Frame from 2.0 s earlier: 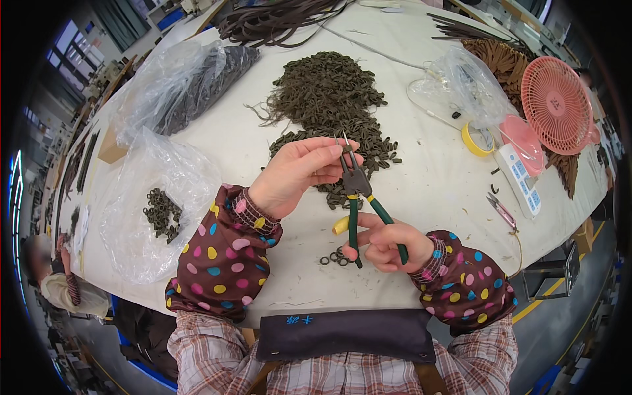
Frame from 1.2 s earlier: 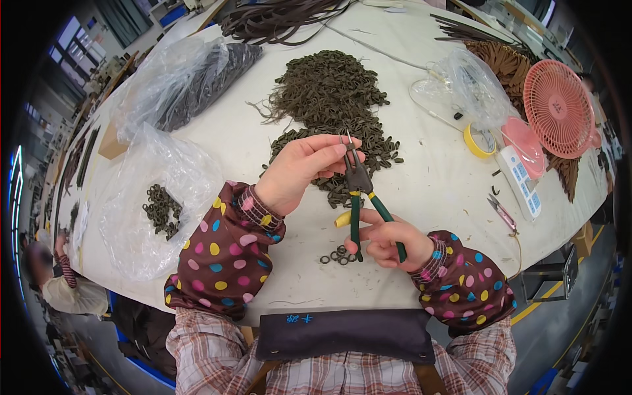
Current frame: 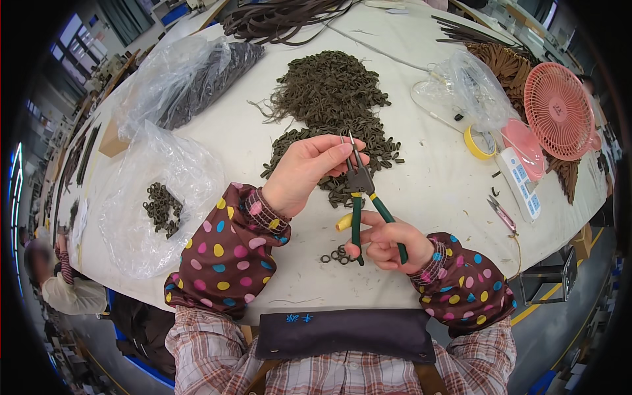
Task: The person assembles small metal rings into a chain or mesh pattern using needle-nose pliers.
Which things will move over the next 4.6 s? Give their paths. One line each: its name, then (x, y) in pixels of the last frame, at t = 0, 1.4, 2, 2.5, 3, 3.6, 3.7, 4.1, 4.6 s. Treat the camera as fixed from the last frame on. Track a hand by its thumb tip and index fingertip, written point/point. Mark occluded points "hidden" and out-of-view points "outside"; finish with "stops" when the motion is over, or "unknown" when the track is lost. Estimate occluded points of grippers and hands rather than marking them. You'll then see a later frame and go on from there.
green-handled needle-nose pliers: (362, 193) (360, 196) (408, 156) (418, 152) (415, 153) (413, 150) (424, 155) (416, 155) (395, 180)
small dark olive ring: (351, 147) (313, 113) hidden hidden hidden hidden hidden hidden (329, 226)
left hand: (347, 145)/(361, 146) (320, 127)/(336, 128) (348, 199)/(351, 193) (325, 236)/(338, 237) (323, 238)/(338, 235) (352, 208)/(349, 202) (360, 212)/(354, 207) (353, 210)/(353, 201) (342, 180)/(352, 174)
right hand: (373, 234)/(343, 221) (376, 240)/(338, 228) (407, 198)/(373, 179) (413, 199)/(382, 178) (412, 201)/(380, 178) (414, 195)/(383, 174) (420, 200)/(391, 177) (418, 202)/(389, 179) (396, 245)/(362, 201)

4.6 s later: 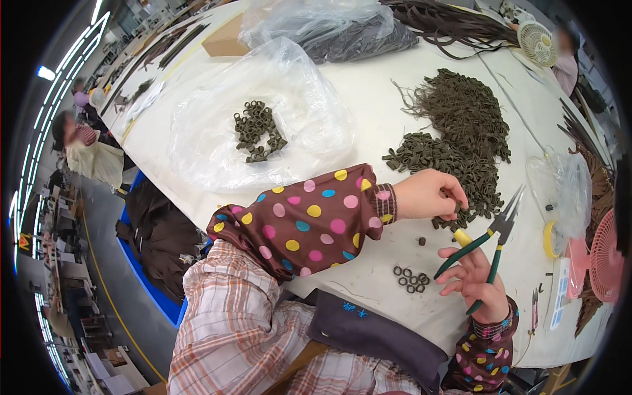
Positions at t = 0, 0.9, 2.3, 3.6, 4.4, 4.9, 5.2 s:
green-handled needle-nose pliers: (497, 235) (461, 244) (460, 234) (464, 239) (458, 241) stops
small dark olive ring: (458, 205) (471, 180) (474, 194) stops
left hand: (454, 207)/(462, 206) (472, 169)/(478, 167) (480, 187)/(480, 199) (480, 190)/(484, 209) (478, 197)/(480, 205) (480, 190)/(481, 202) (480, 191)/(480, 201)
right hand: (469, 290)/(458, 234) (456, 297)/(427, 248) (455, 278)/(429, 250) (457, 285)/(429, 256) (447, 286)/(420, 257) (452, 282)/(429, 258) (448, 277)/(429, 254)

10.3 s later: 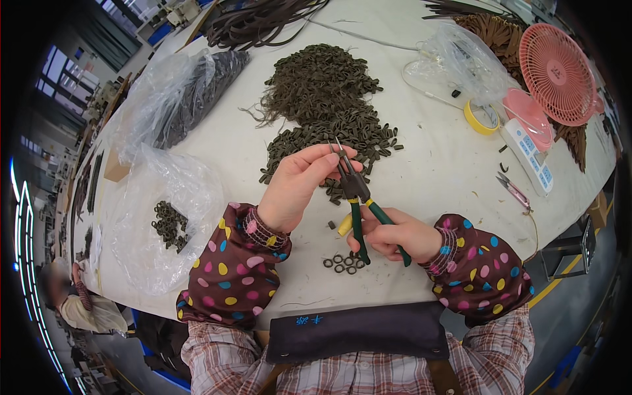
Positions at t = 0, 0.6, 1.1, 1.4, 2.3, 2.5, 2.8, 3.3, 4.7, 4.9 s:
green-handled needle-nose pliers: (359, 199) (357, 198) (358, 195) (358, 197) (359, 197) (357, 199) (358, 200) (395, 154) (354, 217) (350, 219)
small dark olive ring: (341, 154) (341, 152) (342, 149) (340, 151) (341, 151) (340, 151) (342, 153) (332, 226) hidden hidden
left hand: (336, 153)/(352, 150) (335, 151)/(350, 152) (333, 145)/(350, 149) (333, 146)/(351, 149) (334, 144)/(353, 150) (332, 146)/(350, 151) (334, 148)/(352, 151) (331, 231)/(337, 219) (313, 145)/(330, 143) (311, 145)/(330, 148)
right hand: (371, 237)/(349, 232) (369, 233)/(348, 232) (369, 233)/(348, 231) (370, 234)/(346, 231) (369, 232)/(347, 232) (369, 235)/(345, 234) (369, 239)/(342, 234) (398, 206)/(360, 187) (371, 265)/(331, 255) (369, 267)/(330, 258)

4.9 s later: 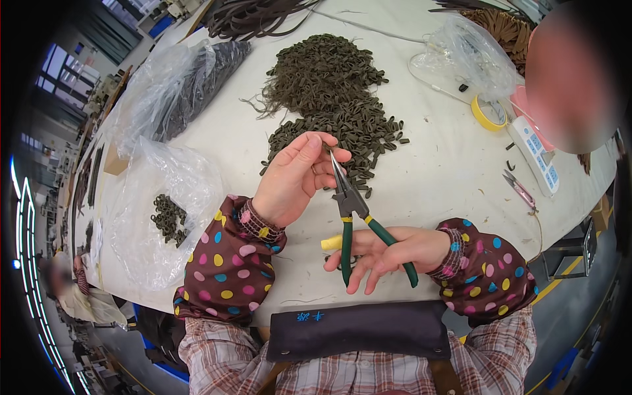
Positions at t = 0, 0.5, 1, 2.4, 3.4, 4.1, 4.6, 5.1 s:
green-handled needle-nose pliers: (354, 215) (354, 217) (359, 205) (366, 188) (343, 182) (358, 186) (363, 190) (365, 186)
small dark olive ring: (325, 146) (326, 152) (340, 160) (348, 141) (333, 134) (351, 136) (347, 146) (347, 143)
left hand: (314, 137)/(334, 141) (315, 138)/(333, 143) (335, 151)/(355, 161) (339, 135)/(356, 136) (303, 127)/(320, 119) (322, 137)/(338, 128) (338, 142)/(357, 140) (338, 140)/(359, 134)
right hand: (373, 266)/(333, 255) (372, 265)/(333, 257) (371, 249)/(346, 246) (382, 227)/(346, 224) (352, 220)/(333, 219) (364, 224)/(346, 218) (379, 231)/(344, 226) (380, 224)/(349, 220)

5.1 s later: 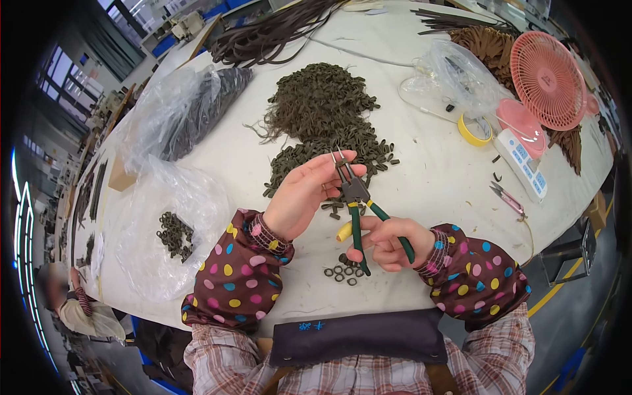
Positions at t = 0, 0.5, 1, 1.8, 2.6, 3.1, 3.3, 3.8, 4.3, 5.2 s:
green-handled needle-nose pliers: (358, 201) (358, 203) (356, 202) (358, 205) (390, 170) (373, 192) (358, 216) (353, 222) (360, 209) (360, 202)
small dark olive ring: (342, 163) (342, 164) (340, 162) (342, 164) (348, 250) (345, 251) hidden hidden hidden hidden
small dark olive ring: hidden hidden hidden hidden hidden (330, 195) (314, 155) (328, 167) (347, 168) (343, 160)
left hand: (334, 161)/(352, 155) (335, 165)/(351, 157) (333, 160)/(349, 157) (336, 163)/(351, 157) (336, 235)/(340, 229) (321, 196)/(325, 189) (308, 152)/(318, 150) (317, 161)/(327, 158) (341, 159)/(361, 163) (333, 151)/(355, 155)
right hand: (373, 235)/(345, 233) (373, 236)/(344, 232) (371, 237)/(343, 230) (376, 239)/(342, 237) (391, 214)/(357, 202) (383, 240)/(349, 221) (376, 261)/(337, 233) (374, 265)/(334, 255) (372, 253)/(340, 240) (371, 237)/(347, 238)

